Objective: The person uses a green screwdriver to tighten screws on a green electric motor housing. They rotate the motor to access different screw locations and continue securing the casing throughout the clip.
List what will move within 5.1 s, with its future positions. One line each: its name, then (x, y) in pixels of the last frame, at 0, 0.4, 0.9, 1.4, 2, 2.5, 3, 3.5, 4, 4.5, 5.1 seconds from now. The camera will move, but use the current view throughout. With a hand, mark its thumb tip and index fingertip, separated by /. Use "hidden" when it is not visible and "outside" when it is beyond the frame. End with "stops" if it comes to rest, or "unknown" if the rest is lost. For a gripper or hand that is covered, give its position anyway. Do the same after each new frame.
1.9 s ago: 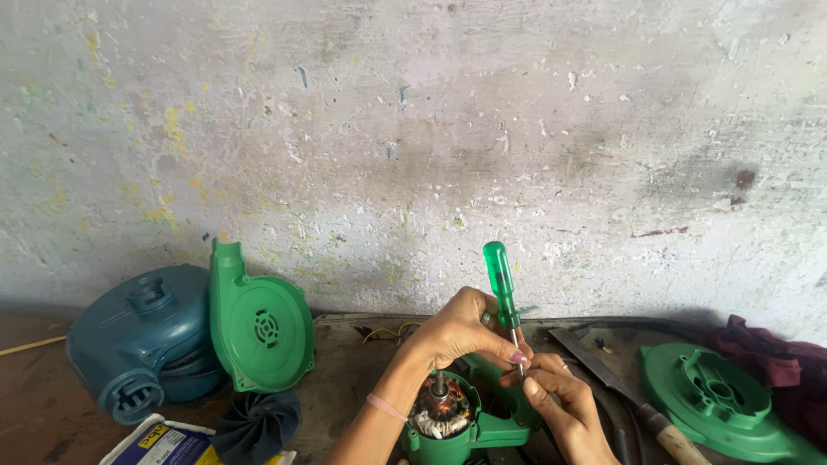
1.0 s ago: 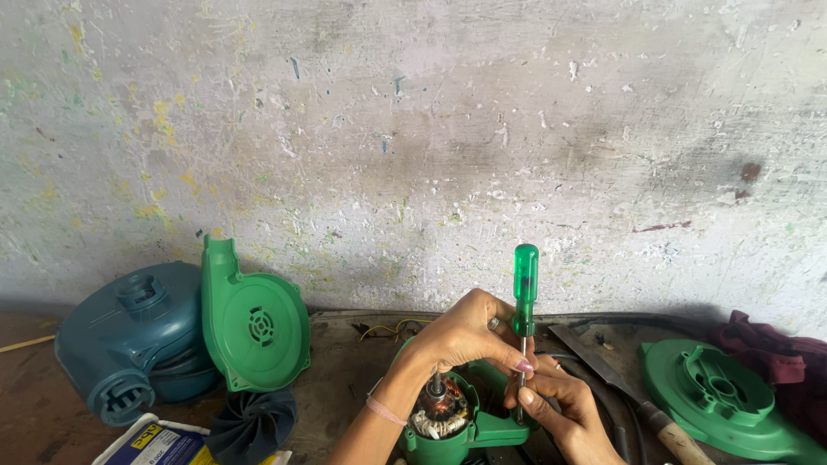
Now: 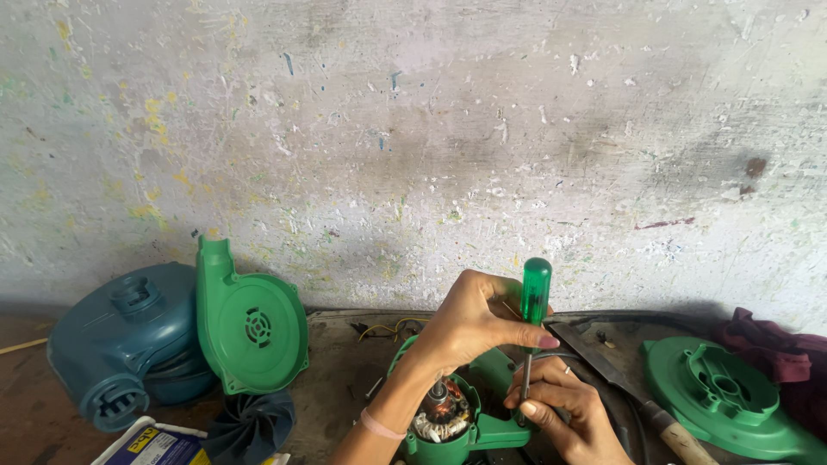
green-handled screwdriver: (531, 331) (544, 338) (544, 339) (539, 341) (545, 343) (530, 342) (526, 339) (498, 314) (492, 316) (490, 318) (511, 324)
green motor housing with handle: (463, 409) (463, 409) (463, 409) (463, 409) (463, 409) (463, 409) (464, 411) (439, 383) (435, 383) (433, 376) (433, 376)
left hand: (550, 342)/(545, 320) (561, 350)/(564, 324) (561, 351)/(580, 314) (556, 337)/(552, 327) (560, 347)/(564, 332) (550, 335)/(552, 316) (548, 334)/(542, 314) (521, 308)/(513, 290) (512, 308)/(503, 296) (505, 313)/(500, 298) (515, 334)/(524, 322)
right hand: (521, 407)/(515, 408) (519, 419)/(520, 417) (527, 412)/(518, 406) (518, 413)/(520, 405) (535, 400)/(525, 387) (520, 446)/(543, 391) (513, 456)/(508, 424) (477, 412)/(478, 387) (474, 423)/(478, 398) (499, 382)/(484, 357) (490, 385)/(492, 374)

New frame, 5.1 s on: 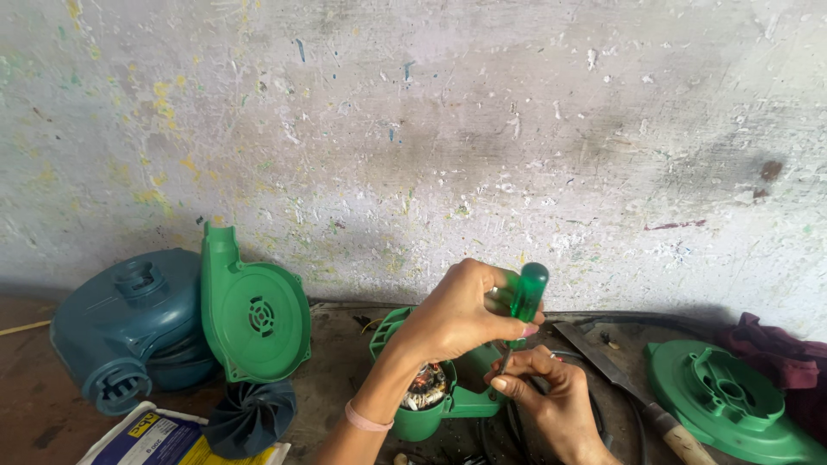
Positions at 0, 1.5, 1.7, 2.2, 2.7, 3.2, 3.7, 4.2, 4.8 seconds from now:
green-handled screwdriver: (519, 320) (552, 323) (557, 324) (539, 328) (540, 332) (603, 329) (583, 333) (583, 334) (563, 306)
green motor housing with handle: (441, 380) (441, 380) (441, 380) (434, 357) (435, 361) (435, 359) stops
left hand: (525, 330)/(534, 318) (473, 393)/(454, 354) (491, 420)/(459, 381) (466, 393)/(464, 376) (472, 394)/(470, 377) (467, 395)/(470, 375) (464, 396)/(470, 373) (462, 396)/(469, 375) (459, 412)/(468, 389)
right hand: (496, 382)/(497, 371) (513, 368)/(511, 360) (513, 366)/(512, 356) (506, 375)/(509, 365) (502, 373)/(511, 366) (540, 340)/(542, 337) (608, 339)/(583, 314) (591, 348)/(589, 320) (582, 316)/(589, 301)

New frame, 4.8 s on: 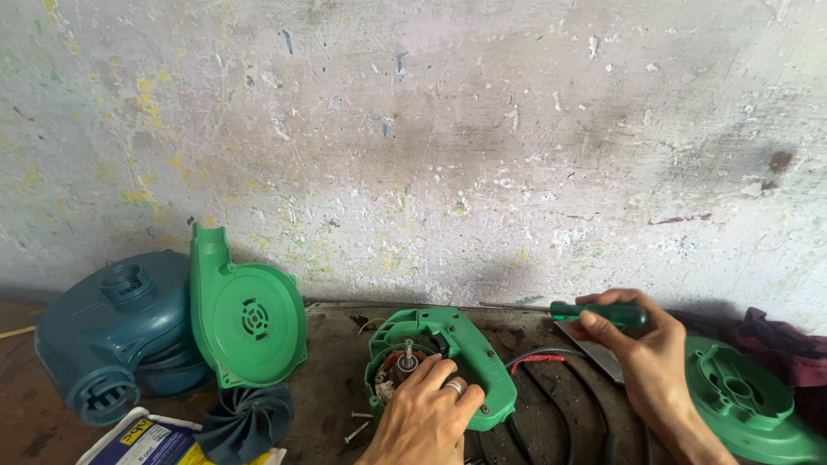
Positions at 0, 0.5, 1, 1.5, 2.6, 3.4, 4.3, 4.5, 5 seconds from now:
green-handled screwdriver: (569, 310) (584, 322) (584, 321) (536, 287) stops
left hand: (460, 421)/(469, 397) (464, 423)/(471, 402) (468, 425)/(473, 400) (467, 422)/(474, 401) (474, 415)/(475, 400) stops
right hand: (588, 321)/(596, 305) (611, 311)/(642, 273) (612, 310)/(641, 272) (543, 272)/(549, 219) (551, 250)/(557, 232) (556, 256)/(535, 226) (559, 265)/(544, 236) (543, 266)/(551, 239) (562, 259)/(549, 232)

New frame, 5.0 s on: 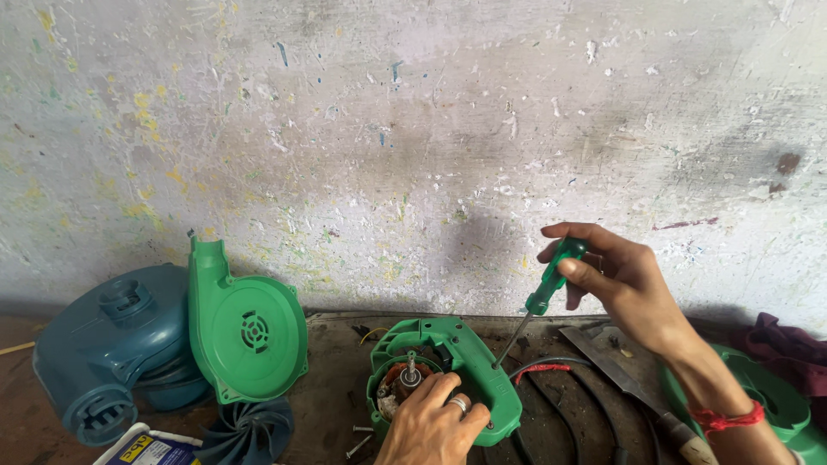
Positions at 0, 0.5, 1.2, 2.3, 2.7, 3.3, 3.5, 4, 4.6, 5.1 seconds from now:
green-handled screwdriver: (541, 297) (539, 297) (546, 302) (540, 300) (535, 305) (522, 299) (522, 304) (524, 305) (551, 310) (526, 334)
right hand: (561, 266)/(548, 238) (567, 263)/(544, 235) (557, 260)/(567, 244) (555, 271)/(560, 239) (537, 272)/(539, 242) (534, 277)/(526, 233) (534, 285)/(535, 246) (541, 277)/(525, 241) (575, 263)/(562, 236) (539, 292)/(524, 267)

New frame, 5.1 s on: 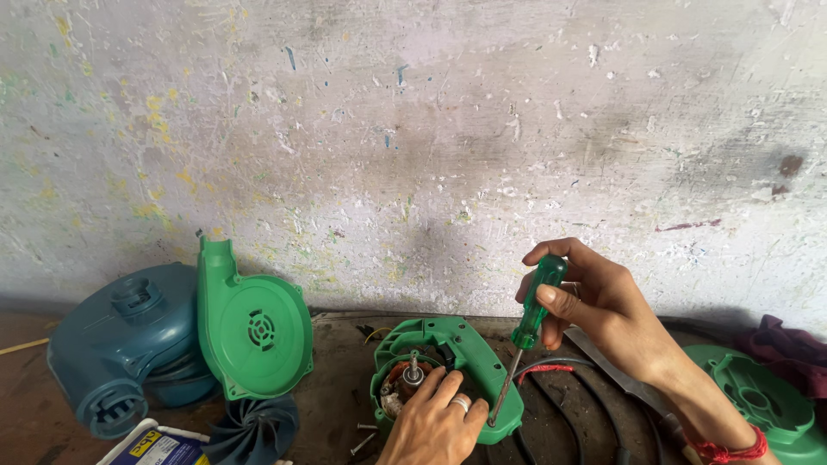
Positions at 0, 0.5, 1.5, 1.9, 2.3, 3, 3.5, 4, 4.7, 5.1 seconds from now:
green-handled screwdriver: (527, 332) (526, 333) (522, 353) (513, 350) (521, 351) (518, 352) (499, 358) (516, 352) (525, 344) (507, 352)
right hand: (540, 291)/(526, 266) (537, 296)/(524, 270) (553, 323)/(532, 288) (521, 321)/(493, 284) (532, 329)/(525, 288) (528, 323)/(526, 279) (512, 328)/(488, 296) (513, 319)/(500, 288) (534, 313)/(538, 271) (519, 325)/(502, 290)

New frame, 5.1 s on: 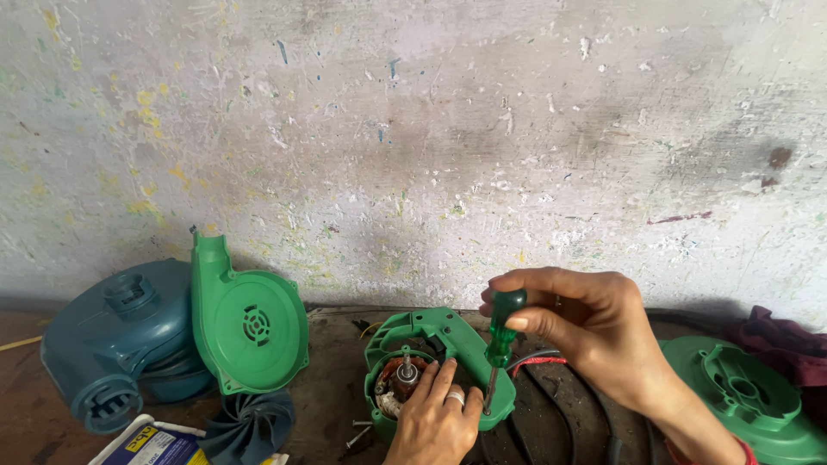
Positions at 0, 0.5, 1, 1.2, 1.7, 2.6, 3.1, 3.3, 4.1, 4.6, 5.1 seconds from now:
green-handled screwdriver: (500, 346) (507, 350) (509, 350) (522, 350) (538, 348) (574, 364) (550, 309) (545, 299) (563, 288) stops
green motor housing with handle: (435, 371) (436, 372) (434, 372) (435, 374) (440, 376) (436, 382) (436, 357) (444, 362) (454, 364) stops
left hand: (473, 408)/(475, 391) (470, 408)/(474, 390) (467, 408)/(472, 394) (467, 409)/(471, 394) (452, 412)/(458, 391) (411, 326)/(420, 336) (402, 314)/(401, 303) (413, 324)/(410, 302) (427, 331)/(421, 294) stops
right hand: (512, 319)/(495, 286) (515, 332)/(487, 304) (517, 338)/(520, 285) (516, 316)/(547, 289) (543, 340)/(527, 295) (611, 368)/(599, 350) (581, 320)/(579, 301) (573, 314)/(579, 286) (590, 301)/(595, 275) (592, 304)/(598, 278) (599, 308)/(603, 282)

